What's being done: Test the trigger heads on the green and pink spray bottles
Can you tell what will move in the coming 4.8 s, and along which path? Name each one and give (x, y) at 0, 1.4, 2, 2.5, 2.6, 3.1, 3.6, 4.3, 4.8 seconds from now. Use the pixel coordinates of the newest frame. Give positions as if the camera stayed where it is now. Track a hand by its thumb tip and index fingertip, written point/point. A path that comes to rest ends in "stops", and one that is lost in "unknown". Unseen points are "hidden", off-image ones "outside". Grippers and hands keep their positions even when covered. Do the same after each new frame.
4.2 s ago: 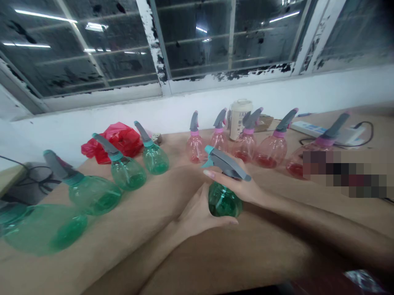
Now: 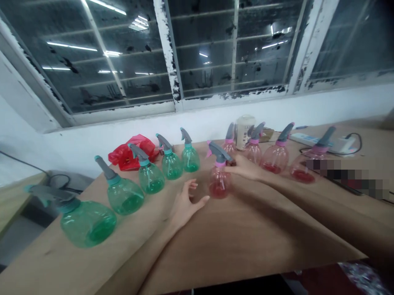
pink spray bottle: (219, 177) (241, 186) stops
left hand: (206, 197)/(197, 182) (256, 208)/(240, 177) (259, 211)/(240, 180) (259, 210)/(240, 178) (258, 210)/(240, 179) (259, 210)/(240, 176) (259, 210)/(241, 179) stops
right hand: (219, 169)/(221, 168) (229, 171)/(227, 167) (231, 171)/(227, 167) stops

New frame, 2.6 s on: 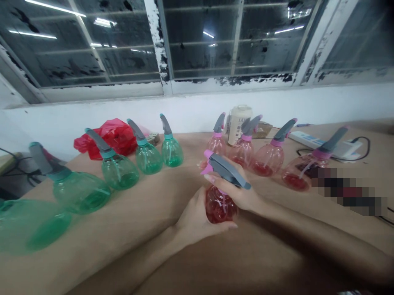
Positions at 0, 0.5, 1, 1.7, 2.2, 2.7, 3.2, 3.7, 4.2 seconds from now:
right hand: (208, 178)/(207, 173) (207, 177)/(204, 170) (207, 179)/(204, 171) (209, 177)/(205, 169) (208, 179)/(204, 170) (207, 180)/(205, 173) (205, 176)/(209, 178) (208, 179)/(203, 161) (208, 179)/(204, 170)

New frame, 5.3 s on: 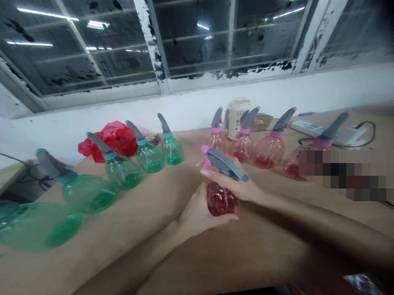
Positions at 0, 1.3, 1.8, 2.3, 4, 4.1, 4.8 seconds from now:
pink spray bottle: (222, 191) (222, 191) (223, 192) (212, 178) (192, 145) stops
left hand: (236, 218)/(223, 179) (237, 219)/(224, 180) (237, 221)/(225, 181) (223, 199)/(209, 169) (199, 183)/(194, 175) stops
right hand: (204, 175)/(204, 170) (205, 176)/(203, 169) (204, 174)/(205, 170) (205, 187)/(208, 168) (185, 143)/(196, 140) (184, 143)/(195, 141) (212, 133)/(223, 127)

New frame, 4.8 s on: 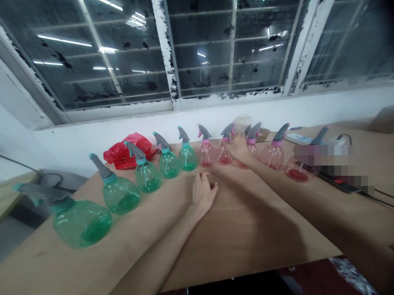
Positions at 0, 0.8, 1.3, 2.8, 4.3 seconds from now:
pink spray bottle: (224, 150) (228, 170) (235, 182) stops
left hand: (214, 184)/(210, 177) (229, 187)/(214, 173) (247, 200)/(227, 178) (248, 204)/(227, 180) (250, 203)/(227, 180)
right hand: (223, 141)/(232, 137) (228, 163)/(230, 160) (238, 182)/(230, 163) (224, 166)/(226, 171) (224, 165)/(227, 168)

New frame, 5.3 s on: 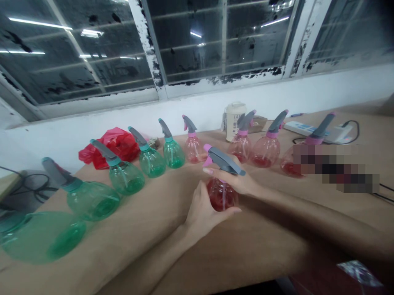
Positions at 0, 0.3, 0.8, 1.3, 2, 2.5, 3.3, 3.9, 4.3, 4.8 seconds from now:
right hand: (206, 173)/(203, 167) (207, 173)/(203, 164) (207, 171)/(203, 166) (206, 167)/(211, 171) (209, 169)/(210, 164) (208, 169)/(208, 163) (208, 167)/(209, 163) (209, 170)/(211, 161) (209, 171)/(208, 163) (209, 170)/(209, 168)

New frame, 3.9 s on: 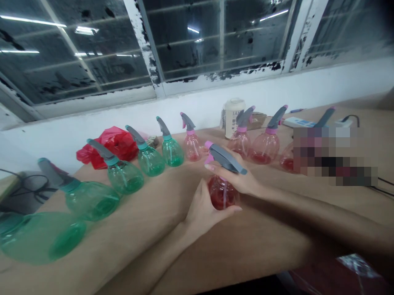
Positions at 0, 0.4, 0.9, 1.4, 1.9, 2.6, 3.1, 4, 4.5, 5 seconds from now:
pink spray bottle: (224, 185) (224, 185) (224, 185) (224, 185) (220, 184) (211, 156) (210, 146) (212, 141) stops
pink spray bottle: (240, 141) (240, 141) (240, 141) (240, 141) (240, 141) (240, 141) (240, 141) (233, 148) (239, 145) (238, 146)
left hand: (238, 208)/(216, 181) (238, 208)/(217, 180) (238, 208)/(216, 179) (238, 208)/(217, 179) (233, 203)/(215, 175) (223, 192)/(205, 170) (225, 195)/(209, 173) (222, 194)/(210, 175) stops
right hand: (208, 168)/(209, 159) (208, 168)/(207, 161) (207, 168)/(207, 166) (208, 166)/(208, 167) (210, 183)/(213, 170) (208, 147)/(217, 136) (208, 138)/(219, 136) (229, 136)/(232, 134) (237, 133)/(244, 130) (236, 136)/(242, 134)

